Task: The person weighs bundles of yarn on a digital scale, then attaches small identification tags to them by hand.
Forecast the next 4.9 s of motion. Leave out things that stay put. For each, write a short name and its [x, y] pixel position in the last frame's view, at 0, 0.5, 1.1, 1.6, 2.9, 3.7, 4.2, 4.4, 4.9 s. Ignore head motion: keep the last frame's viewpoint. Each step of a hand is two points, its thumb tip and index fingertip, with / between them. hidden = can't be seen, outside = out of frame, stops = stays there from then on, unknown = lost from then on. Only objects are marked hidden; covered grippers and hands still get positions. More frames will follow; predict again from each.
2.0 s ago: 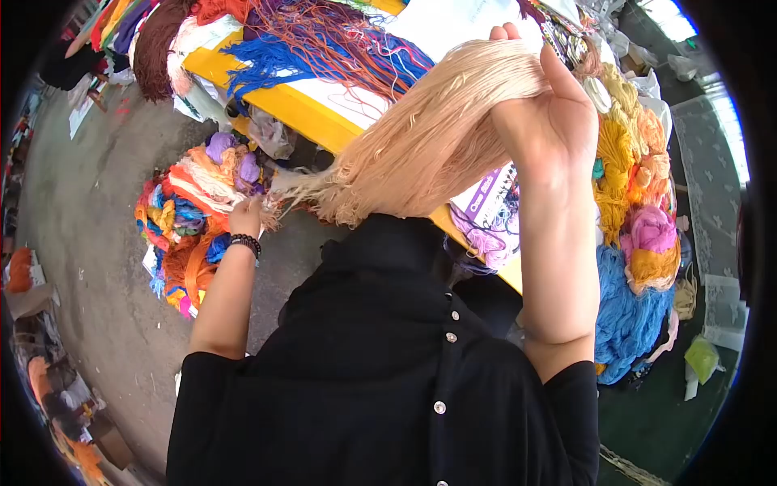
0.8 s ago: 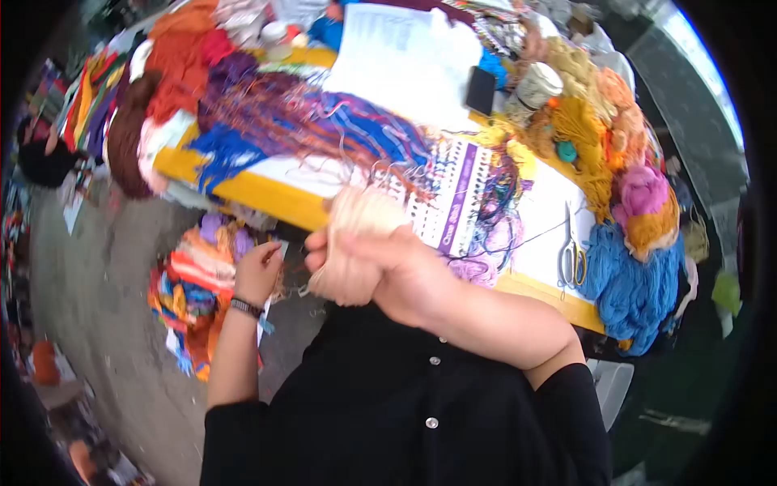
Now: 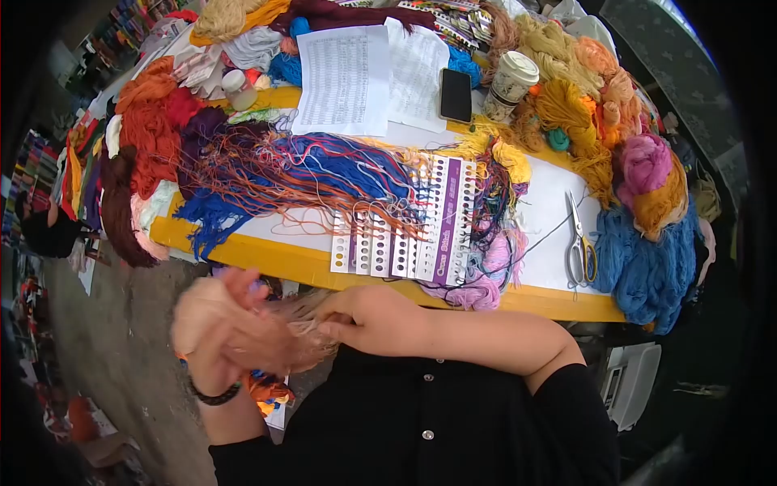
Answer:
large peach yarn hank: [237, 326] [306, 300] [318, 285] [333, 283] [703, 359] [561, 353] [551, 373] [547, 379] [567, 375]
left hand: [215, 329]/[222, 269] [322, 309]/[338, 265] [334, 290]/[347, 266] [350, 295]/[369, 273] unknown
right hand: [325, 337]/[325, 325] [337, 313]/[327, 291] [336, 308]/[340, 296] [347, 312]/[351, 309] [591, 409]/[586, 401] [548, 378]/[548, 354] [578, 375]/[565, 353] [558, 379]/[557, 348] [570, 420]/[580, 423]

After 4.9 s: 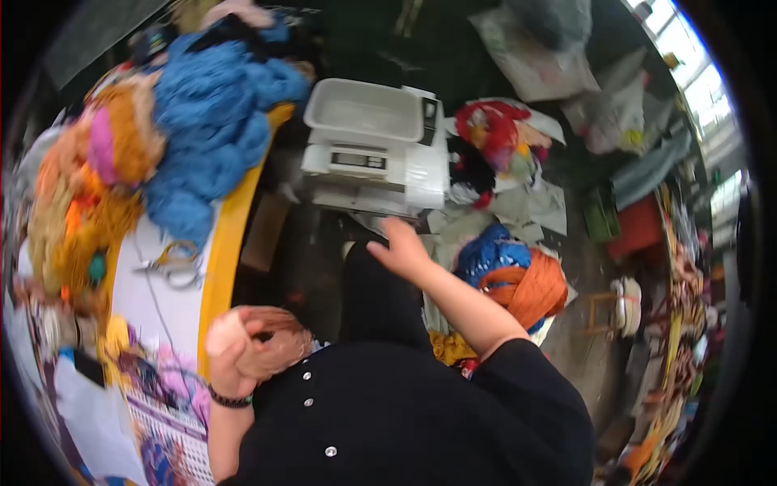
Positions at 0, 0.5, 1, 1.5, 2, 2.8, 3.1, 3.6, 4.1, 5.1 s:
large peach yarn hank: [257, 340] [294, 300] [307, 297] [305, 302] [303, 299] [275, 318] [269, 324] [270, 320] [277, 319] [186, 332]
black tape dispenser: [429, 120] [429, 120] [437, 145] [432, 131] stops
left hand: [237, 340]/[235, 307] [267, 297]/[269, 277] [278, 296]/[280, 276] [281, 298]/[281, 279] [276, 294]/[277, 274] [282, 312]/[272, 294] [283, 316]/[284, 304] [282, 312]/[282, 295] [282, 307]/[279, 300] [95, 319]/[96, 319]
right hand: [371, 247]/[383, 221] [409, 176]/[425, 160] [427, 194]/[436, 179] [424, 174]/[431, 159] [385, 211]/[384, 211] [296, 305]/[295, 308] [290, 309]/[290, 308] [289, 306]/[289, 304] [295, 304]/[293, 308] [573, 194]/[577, 199]

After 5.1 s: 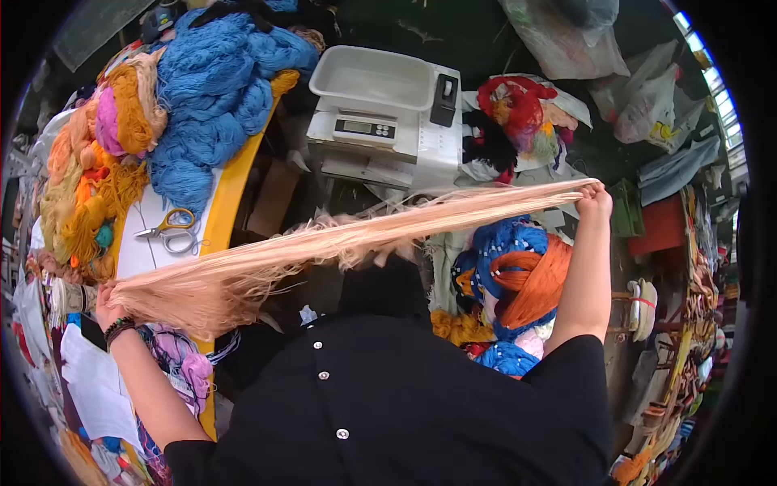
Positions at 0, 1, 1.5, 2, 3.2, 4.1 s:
large peach yarn hank: [188, 298] [238, 287] [256, 299] [248, 285] [248, 262] [245, 268]
small peach yarn bundle: [474, 207] [575, 181] [455, 36] outside [368, 85] [368, 85]
left hand: [101, 285]/[102, 285] [172, 275]/[190, 245] [223, 285]/[230, 270] [202, 271]/[239, 251] [278, 257]/[271, 229] [267, 261]/[268, 241]
right hand: [595, 181]/[599, 186] [635, 156]/[618, 148] unknown

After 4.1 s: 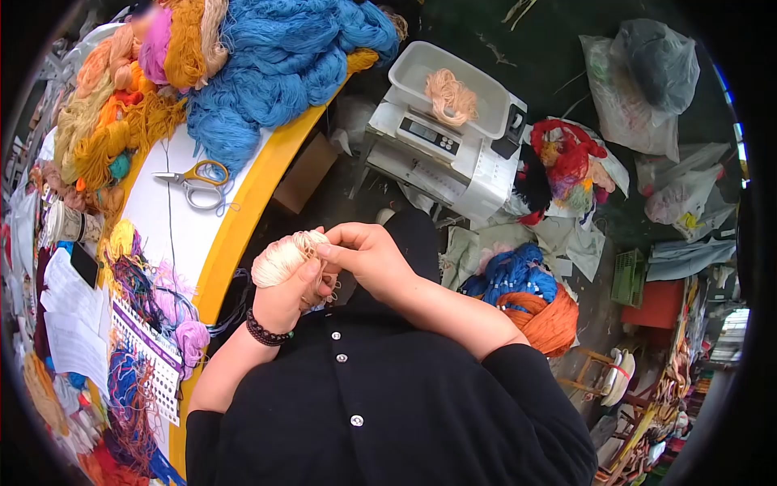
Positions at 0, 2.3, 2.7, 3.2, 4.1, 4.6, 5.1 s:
large peach yarn hank: [289, 259] [291, 278] [296, 275] [306, 247] [318, 268] [251, 277] [213, 302]
small peach yarn bundle: [450, 97] [450, 97] [450, 97] [450, 97] [453, 95] [456, 88] [422, 44]
left hand: [319, 259]/[322, 236] [262, 270]/[263, 269] [265, 267]/[274, 265] [307, 247]/[318, 243] [285, 243]/[310, 230] [259, 270]/[284, 260] [225, 282]/[238, 287]
right hand: [319, 248]/[318, 255] outside [465, 90]/[460, 86] [401, 181]/[405, 179] [447, 135]/[464, 109] [464, 62]/[451, 62] unknown

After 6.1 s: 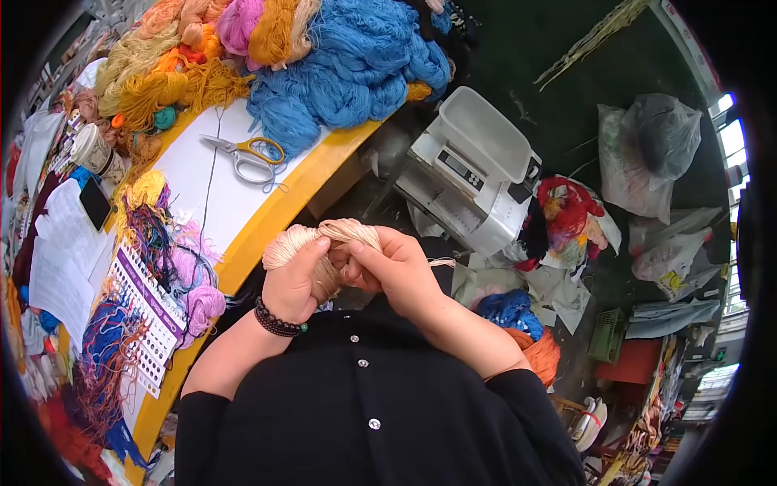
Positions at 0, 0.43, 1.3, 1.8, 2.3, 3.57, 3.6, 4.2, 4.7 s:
large peach yarn hank: [297, 253] [253, 249] [311, 243] [333, 250] [370, 240] [386, 240] [385, 240] [379, 241] [373, 237]
small peach yarn bundle: [350, 233] [400, 225] [391, 261] [400, 245] hidden hidden hidden hidden hidden
left hand: [325, 240]/[346, 234] [171, 208]/[189, 197] [331, 229]/[360, 243] [384, 267]/[388, 267] [356, 223]/[350, 243] [368, 213]/[368, 215] [366, 213]/[367, 215] [360, 214]/[360, 216] [363, 217]/[360, 225]
right hand: [354, 245]/[347, 255] [411, 223]/[401, 225] [355, 292]/[353, 273] [389, 265]/[391, 278] [506, 209]/[507, 206] [513, 221]/[511, 221] [513, 221]/[511, 221] [512, 221]/[512, 220] [508, 214]/[508, 214]

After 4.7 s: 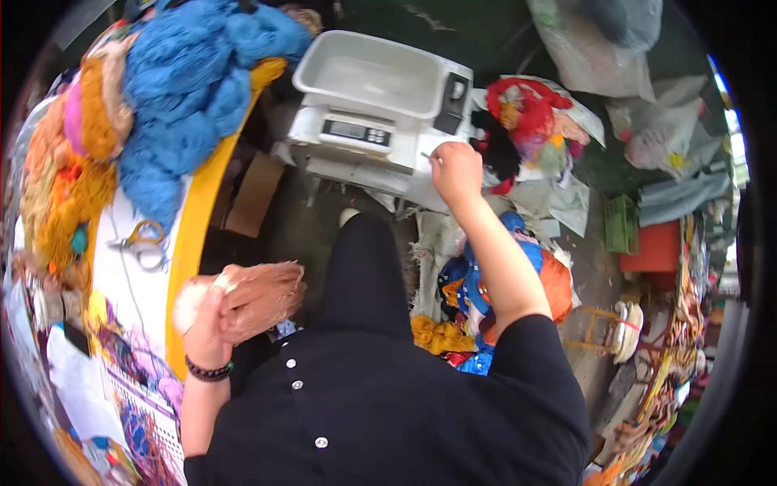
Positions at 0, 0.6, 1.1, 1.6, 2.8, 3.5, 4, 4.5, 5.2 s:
large peach yarn hank: [237, 300] [201, 330] [181, 363] [177, 375] [193, 362] [203, 354] [178, 356] [201, 350] [191, 359]
small peach yarn bundle: hidden [224, 339] [198, 398] [190, 396] [215, 373] [366, 326] [314, 352] stops
small white tag: [427, 157] [212, 327] [213, 410] [191, 389] [217, 370] [350, 327] [344, 339] [344, 339] hidden
left hand: [215, 288]/[219, 295] [225, 319]/[229, 328] [208, 359]/[211, 371] [204, 366]/[216, 368] [232, 353]/[225, 346] [186, 342]/[204, 315] [177, 362]/[184, 313] [184, 351]/[198, 321] [179, 352]/[195, 341]
right hand: [429, 164]/[431, 163] [241, 318]/[226, 290] [243, 365]/[212, 360] [223, 362]/[212, 359] [236, 340]/[234, 339] [493, 247]/[496, 242] [200, 365]/[206, 361] [209, 354]/[207, 343] [207, 332]/[201, 334]

